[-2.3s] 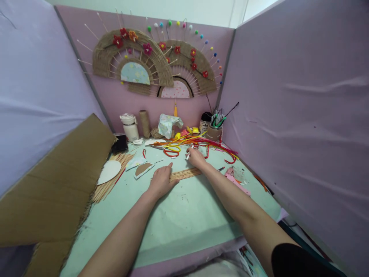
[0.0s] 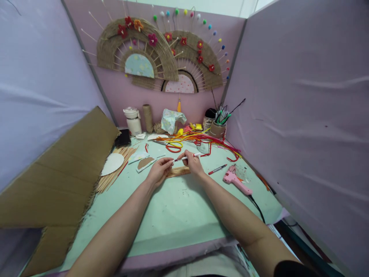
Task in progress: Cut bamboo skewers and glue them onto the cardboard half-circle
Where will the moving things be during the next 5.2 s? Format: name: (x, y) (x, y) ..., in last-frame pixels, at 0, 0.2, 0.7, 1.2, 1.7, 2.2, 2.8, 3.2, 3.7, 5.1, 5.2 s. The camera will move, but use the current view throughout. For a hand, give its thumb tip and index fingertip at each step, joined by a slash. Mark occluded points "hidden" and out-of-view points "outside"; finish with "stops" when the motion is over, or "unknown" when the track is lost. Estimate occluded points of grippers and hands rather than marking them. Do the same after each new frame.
white marker with red tip: (189, 156) (188, 157) (189, 158) (185, 153) (211, 117) (214, 108) (214, 114) hidden hidden hidden hidden
small white marker cap: (173, 161) (176, 162) (179, 163) (176, 157) (205, 121) hidden hidden hidden hidden hidden hidden
green and black cutting pliers: (221, 118) (221, 118) (221, 118) (221, 118) (221, 118) (221, 118) (221, 118) (221, 118) (221, 117) (223, 106) (224, 103)
left hand: (174, 161)/(173, 159) (176, 162)/(174, 161) (180, 163)/(177, 164) (174, 158)/(172, 159) (175, 160)/(174, 160) (176, 160)/(174, 163) (177, 161)/(175, 164) (177, 162)/(176, 164) (178, 162)/(176, 164) stops
right hand: (185, 149)/(179, 159) (184, 150)/(180, 158) (186, 148)/(184, 158) (173, 158)/(174, 158) (203, 119)/(203, 121) (211, 107)/(214, 105) (210, 116)/(216, 110) (218, 110)/(223, 107) (224, 114)/(226, 112) (232, 100)/(232, 101) (232, 96)/(232, 96)

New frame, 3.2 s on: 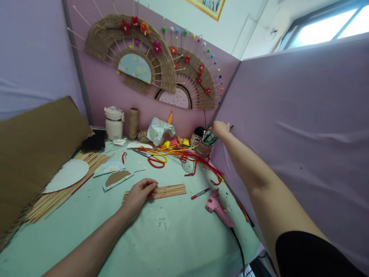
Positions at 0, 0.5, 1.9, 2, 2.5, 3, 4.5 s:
green and black cutting pliers: (209, 138) (210, 139) (215, 129) (217, 127) (181, 153) (153, 173) (160, 179)
left hand: (160, 183)/(157, 185) (161, 184)/(158, 185) (162, 184)/(160, 188) (162, 184)/(160, 188) (153, 175)/(160, 181) (154, 176)/(155, 175) (150, 180)/(154, 174)
right hand: (208, 131)/(213, 129) (213, 136)/(215, 134) (223, 125)/(222, 125) (224, 122)/(224, 122) (191, 148)/(191, 150) (165, 178)/(165, 175) (156, 192)/(155, 196)

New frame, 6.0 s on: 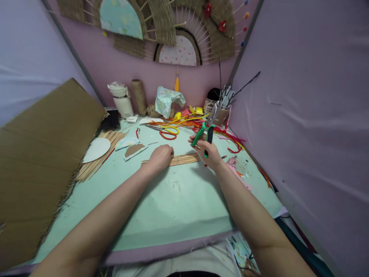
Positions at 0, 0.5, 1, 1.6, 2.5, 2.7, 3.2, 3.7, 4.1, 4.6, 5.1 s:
green and black cutting pliers: (206, 131) (202, 133) (171, 157) (180, 180) (193, 162) (195, 154) (189, 156) (198, 165) (200, 168) (184, 180) (183, 181)
thin bamboo skewer: (173, 156) (166, 144) (148, 134) (161, 148) (160, 146) (180, 148) (175, 145) (182, 155) (170, 144) (165, 143) (168, 149)
left hand: (170, 154)/(172, 157) (163, 146)/(165, 147) (145, 137)/(149, 135) (158, 149)/(165, 149) (173, 145)/(172, 148) (192, 159)/(189, 155) (184, 160)/(181, 162) (191, 167)/(193, 166) (172, 145)/(173, 156) (165, 145)/(166, 153) (166, 151)/(170, 154)
right hand: (197, 141)/(196, 132) (194, 146)/(191, 133) (172, 177)/(167, 171) (179, 204)/(174, 192) (183, 178)/(188, 164) (182, 163)/(202, 147) (202, 179)/(197, 156) (199, 190)/(187, 160) (197, 189)/(190, 170) (182, 208)/(178, 178) (183, 208)/(178, 186)

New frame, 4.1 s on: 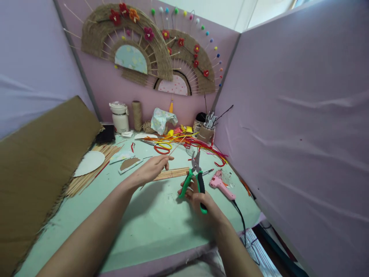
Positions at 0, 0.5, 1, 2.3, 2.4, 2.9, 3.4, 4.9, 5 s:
green and black cutting pliers: (194, 177) (181, 188) (180, 189) (177, 193) (177, 193) (177, 193) (178, 193) (179, 214) (180, 215)
thin bamboo skewer: (169, 156) (165, 155) (167, 161) (166, 172) (166, 172) (167, 172) (167, 172) (162, 197) (162, 198)
left hand: (171, 157)/(171, 168) (166, 157)/(165, 164) (166, 163)/(169, 165) (166, 173)/(169, 180) (166, 173)/(169, 180) (167, 172)/(169, 180) (167, 173)/(169, 180) (166, 196)/(164, 205) (166, 197)/(165, 206)
right hand: (193, 196)/(185, 180) (180, 213)/(175, 187) (182, 213)/(175, 194) (177, 218)/(171, 193) (176, 218)/(171, 192) (177, 217)/(172, 195) (177, 217)/(172, 195) (181, 234)/(177, 223) (181, 235)/(178, 224)

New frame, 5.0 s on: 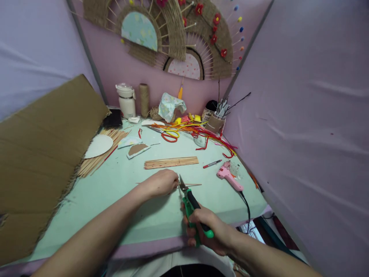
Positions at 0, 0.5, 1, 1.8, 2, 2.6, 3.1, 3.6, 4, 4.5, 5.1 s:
green and black cutting pliers: (189, 201) (194, 200) (207, 144) (199, 151) (198, 151) (189, 157) stops
thin bamboo skewer: (171, 184) (165, 185) (165, 155) hidden hidden hidden hidden hidden hidden hidden hidden
thin bamboo skewer: hidden hidden hidden (172, 156) (171, 155) (165, 136) (173, 140) (175, 143) stops
left hand: (175, 183)/(173, 192) (173, 183)/(172, 191) (173, 154)/(172, 157) (172, 154)/(173, 157) (169, 152)/(170, 154) (164, 137)/(166, 140) (173, 141)/(177, 140) (176, 145)/(179, 146) stops
right hand: (192, 220)/(187, 210) (194, 219)/(188, 207) (206, 156)/(200, 141) (201, 161)/(190, 148) (202, 162)/(189, 148) (193, 171)/(183, 156) (189, 175)/(181, 160) (189, 175)/(182, 161) stops

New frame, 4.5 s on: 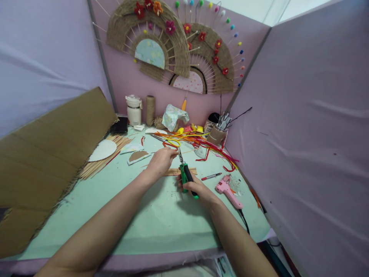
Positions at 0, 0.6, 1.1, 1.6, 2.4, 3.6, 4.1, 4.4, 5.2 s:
green and black cutting pliers: (184, 170) (185, 170) (184, 173) (193, 167) (197, 165) (184, 173) stops
thin bamboo skewer: (175, 153) (175, 153) (173, 159) (163, 161) hidden hidden hidden hidden hidden
thin bamboo skewer: hidden hidden hidden hidden (172, 168) (174, 156) stops
left hand: (175, 154)/(178, 158) (175, 155)/(178, 158) (175, 158)/(176, 162) (173, 157)/(173, 161) (171, 166)/(173, 169) (176, 157)/(177, 157) stops
right hand: (183, 185)/(180, 173) (183, 186)/(180, 174) (183, 187)/(180, 176) (188, 179)/(188, 170) (193, 176)/(191, 162) (184, 189)/(179, 173) (184, 189)/(178, 173) (183, 188)/(178, 174) (183, 189)/(178, 178)

